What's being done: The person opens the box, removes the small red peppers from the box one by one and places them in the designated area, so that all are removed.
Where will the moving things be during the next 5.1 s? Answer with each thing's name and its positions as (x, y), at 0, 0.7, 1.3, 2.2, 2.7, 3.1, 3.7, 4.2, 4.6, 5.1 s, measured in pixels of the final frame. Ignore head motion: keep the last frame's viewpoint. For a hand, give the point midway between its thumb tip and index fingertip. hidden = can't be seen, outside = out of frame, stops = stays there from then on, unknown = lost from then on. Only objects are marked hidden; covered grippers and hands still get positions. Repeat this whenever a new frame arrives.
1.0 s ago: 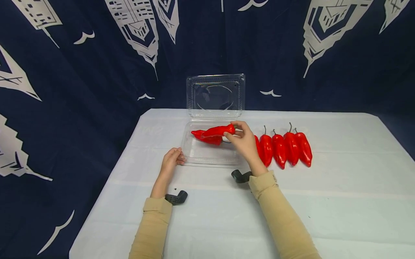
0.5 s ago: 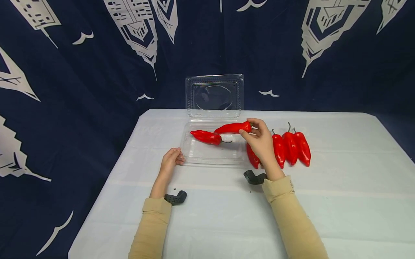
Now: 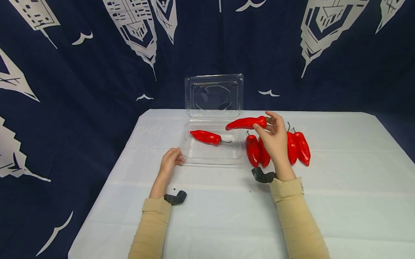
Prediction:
red chili pepper: (247, 123) (270, 117) (287, 117) (304, 121) (316, 125) (324, 132) (329, 137) (326, 141) (323, 143) (322, 143)
right hand: (265, 118) (295, 114) (313, 115) (325, 118) (335, 119) (342, 121) (345, 125) (342, 129) (338, 132) (335, 134)

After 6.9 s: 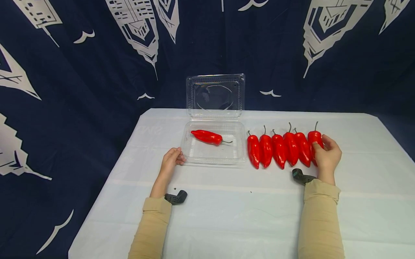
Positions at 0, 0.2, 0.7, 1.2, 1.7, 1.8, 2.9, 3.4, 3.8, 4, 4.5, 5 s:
right hand: (324, 137) (324, 138) (324, 139) (330, 138) (330, 131) (330, 130) (298, 118) (273, 120) (255, 124) (244, 128) (231, 134) (227, 137)

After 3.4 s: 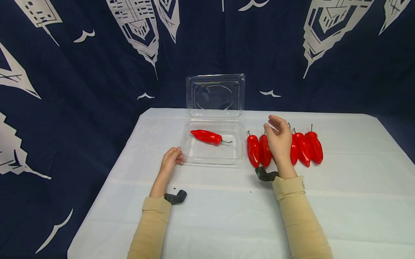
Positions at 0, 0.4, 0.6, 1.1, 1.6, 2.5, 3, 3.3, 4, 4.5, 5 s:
right hand: (272, 120) (255, 124) (244, 128) (231, 134) (227, 137) (224, 136) (222, 136) (222, 137) (220, 141) (220, 140) (221, 134)

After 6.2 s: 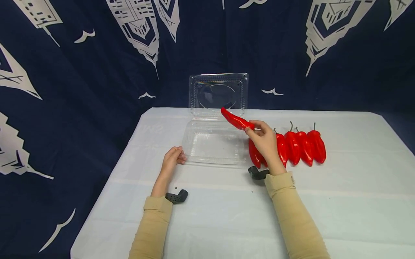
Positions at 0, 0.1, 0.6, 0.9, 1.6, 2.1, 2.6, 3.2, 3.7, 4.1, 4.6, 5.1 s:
red chili pepper: (237, 121) (239, 120) (253, 115) (262, 114) (284, 114) (302, 113) (317, 115) (332, 120) (343, 123) (353, 132) (357, 141) (349, 147)
right hand: (252, 125) (256, 123) (269, 118) (279, 118) (300, 119) (317, 121) (334, 124) (352, 127) (369, 131) (377, 133) (380, 134) (370, 135)

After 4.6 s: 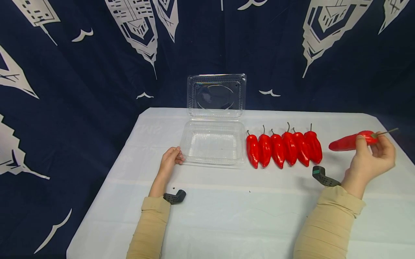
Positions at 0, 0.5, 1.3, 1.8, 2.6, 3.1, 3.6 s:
red chili pepper: (352, 142) (345, 147) (338, 146) (336, 145) (330, 147) (327, 147) (326, 148)
right hand: (375, 135) (365, 136) (355, 137) (348, 139) (339, 142) (336, 142) (339, 140)

